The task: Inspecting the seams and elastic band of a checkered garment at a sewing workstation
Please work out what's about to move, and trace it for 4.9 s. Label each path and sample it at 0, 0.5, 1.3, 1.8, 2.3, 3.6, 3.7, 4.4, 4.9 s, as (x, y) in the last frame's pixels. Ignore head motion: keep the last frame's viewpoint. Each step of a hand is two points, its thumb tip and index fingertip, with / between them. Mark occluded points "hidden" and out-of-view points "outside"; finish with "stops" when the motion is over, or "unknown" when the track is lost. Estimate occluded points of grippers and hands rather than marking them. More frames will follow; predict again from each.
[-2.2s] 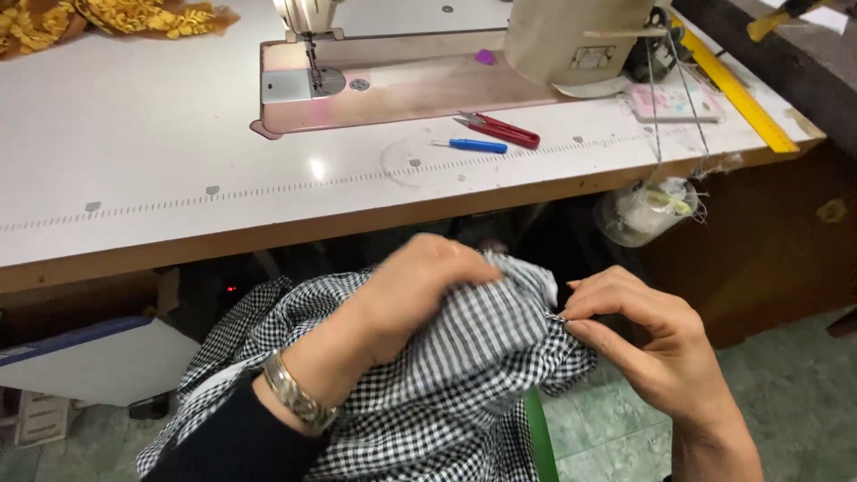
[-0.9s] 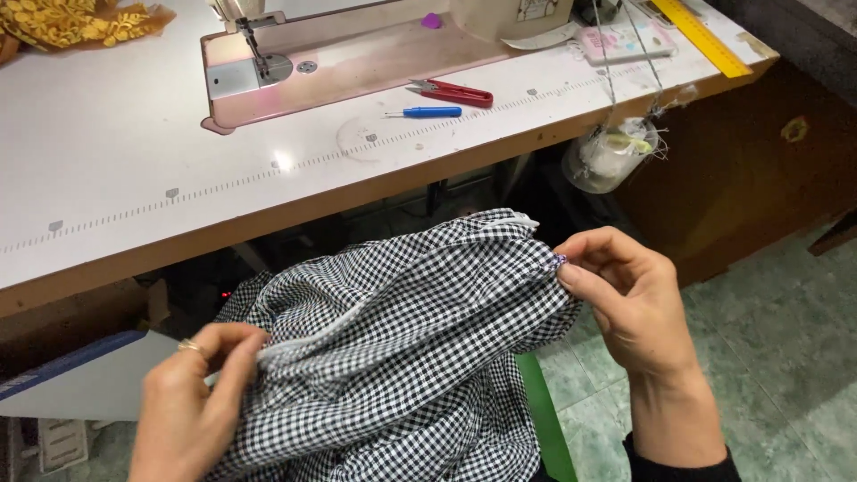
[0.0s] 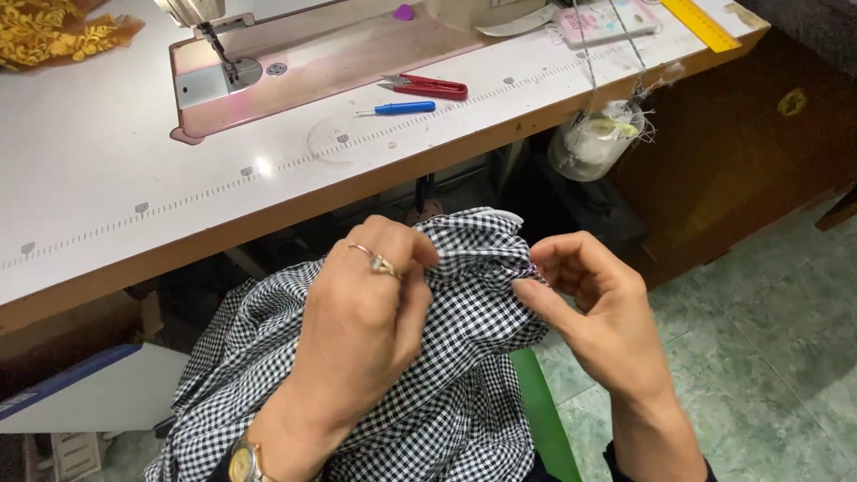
black-and-white checkered garment: (428, 355) (434, 352) (359, 326) (344, 334) (329, 339) (358, 392) (358, 393) (380, 391) (379, 384)
left hand: (408, 267)/(425, 268) (418, 302)/(431, 293) (498, 264)/(514, 260) (464, 293)/(481, 283) (475, 297)/(477, 292) (383, 308)/(385, 308) (367, 276)/(373, 295) (403, 315)/(388, 259) (380, 313)/(415, 279)
right hand: (518, 283)/(528, 263) (516, 278)/(528, 263) (524, 283)/(536, 293) (508, 294)/(527, 324) (502, 299)/(507, 289) (484, 323)/(477, 317) (483, 325)/(476, 320) (454, 325)/(448, 314) (461, 265)/(462, 288)

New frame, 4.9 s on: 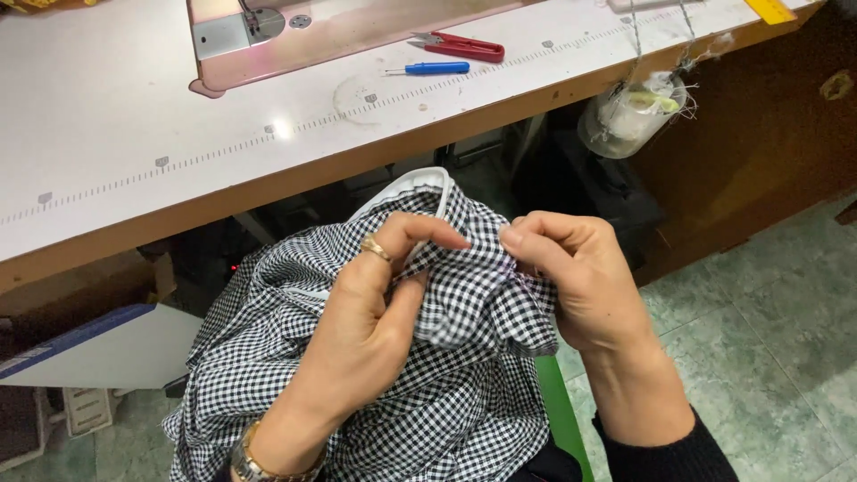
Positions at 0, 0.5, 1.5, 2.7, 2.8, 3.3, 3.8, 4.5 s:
black-and-white checkered garment: (415, 355) (438, 372) (440, 374) (432, 376) (436, 375) (428, 368) (428, 369) (419, 364)
left hand: (420, 282)/(462, 247) (484, 288)/(464, 255) (494, 269)/(487, 249) (499, 235)/(497, 232) (502, 233)/(503, 236) (489, 237)/(490, 240) (487, 239)/(499, 245) (479, 245)/(500, 253)
right hand: (502, 237)/(502, 261) (508, 228)/(501, 253) (513, 219)/(511, 254) (505, 257)/(503, 263) (505, 256)/(504, 267) (507, 259)/(507, 256) stops

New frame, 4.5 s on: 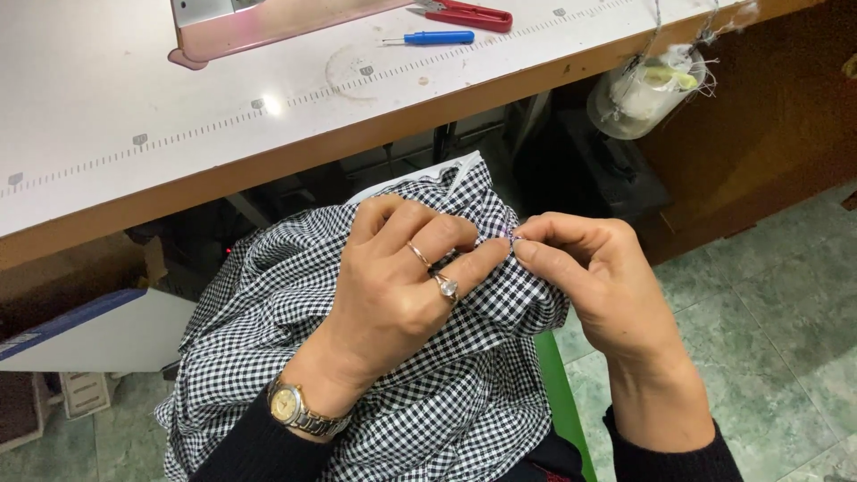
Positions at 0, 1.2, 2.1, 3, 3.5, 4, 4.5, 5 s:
black-and-white checkered garment: (415, 361) (423, 341) (381, 336) (377, 335) (375, 338) (374, 340) (370, 342) (407, 348)
left hand: (481, 235)/(504, 245) (421, 245)/(443, 248) (366, 238)/(397, 240) (395, 273)/(384, 215) (418, 275)/(433, 259) (421, 289)/(428, 269) (410, 256)/(416, 216) (391, 279)/(411, 282)
right hand: (516, 246)/(503, 255) (527, 210)/(520, 222) (531, 204)/(521, 216) (527, 207)/(514, 217) (523, 213)/(512, 224) (522, 213)/(511, 223) (525, 210)/(511, 218) (531, 208)/(516, 221)

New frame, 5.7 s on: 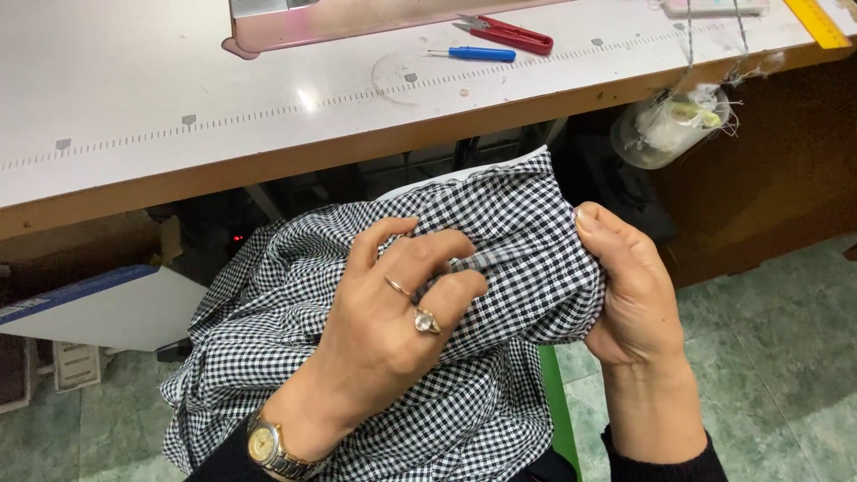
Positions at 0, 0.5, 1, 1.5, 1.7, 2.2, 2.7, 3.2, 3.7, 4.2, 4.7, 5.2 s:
black-and-white checkered garment: (449, 341) (440, 364) (402, 330) (439, 343) (444, 341) (447, 348) (448, 348) (445, 346) (452, 369) (402, 333) stops
left hand: (454, 261)/(475, 280) (489, 285)/(480, 269) (331, 212)/(317, 220) (461, 271)/(463, 260) (446, 265)/(459, 274) (462, 281)/(474, 285) (451, 277)/(471, 280) (448, 273)/(469, 278) (472, 289)/(466, 277) (520, 257)/(471, 251) (499, 262)/(495, 250) (497, 275)/(479, 261)
right hand: (580, 216)/(583, 247) (575, 218)/(579, 249) (579, 220)/(579, 248) (579, 221)/(576, 245) (582, 221)/(578, 244) (582, 221)/(577, 243) (582, 222)/(577, 245) (582, 222)/(579, 247) (584, 224)/(583, 249) (585, 230)/(577, 254) (577, 230)/(568, 251) (576, 228)/(566, 248)

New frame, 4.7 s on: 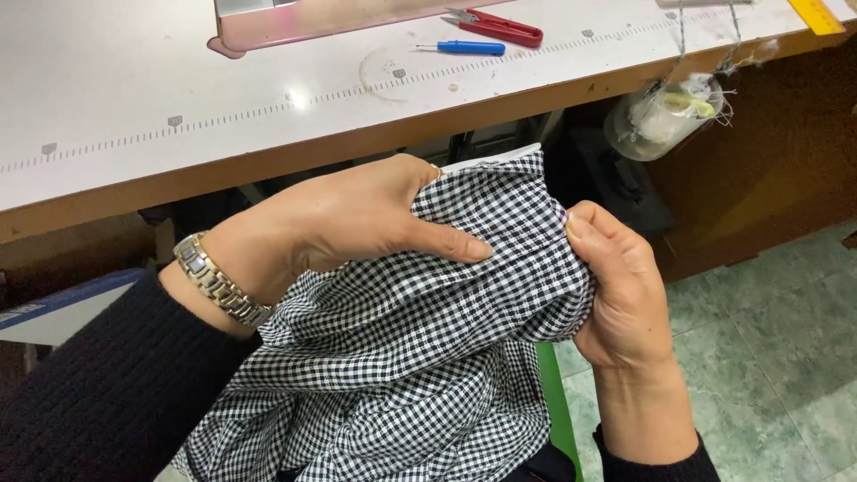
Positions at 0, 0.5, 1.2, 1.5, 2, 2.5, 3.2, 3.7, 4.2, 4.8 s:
left hand: (492, 253)/(489, 242) (490, 266)/(472, 253) (481, 278)/(464, 261) (479, 282)/(454, 263) (471, 286)/(471, 262) (461, 275)/(427, 255) (453, 252)/(437, 256) (435, 240)/(419, 254) (448, 245)/(413, 255) (474, 296)/(479, 269)
right hand: (572, 220)/(563, 241) (570, 218)/(561, 238) (565, 217)/(556, 238) (565, 219)/(555, 238) (560, 217)/(548, 230) (558, 219)/(545, 230) (560, 217)/(546, 231) (559, 219)/(545, 232) (555, 221)/(542, 235) (553, 223)/(541, 237)

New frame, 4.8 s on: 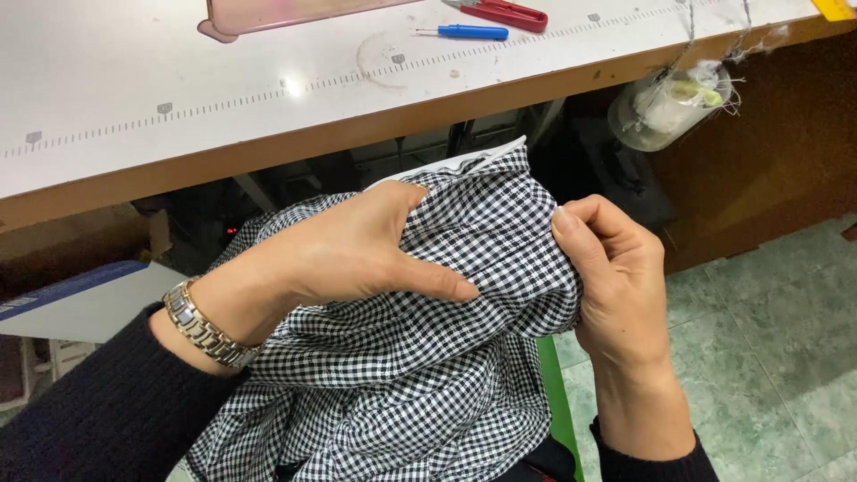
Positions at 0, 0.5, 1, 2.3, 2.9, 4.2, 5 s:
black-and-white checkered garment: (395, 328) (394, 328) (397, 328) (377, 398) (367, 403) (381, 392) (368, 404)
left hand: (479, 291)/(483, 262) (473, 281)/(479, 260) (465, 281)/(451, 271) (386, 344)/(377, 313) (379, 342)/(375, 310) (466, 318)/(451, 321) (455, 325)/(429, 337)
right hand: (559, 215)/(547, 230) (560, 213)/(546, 226) (563, 220)/(550, 230) (493, 296)/(491, 310) (486, 294)/(484, 308) (475, 301)/(479, 317) (508, 264)/(469, 202)

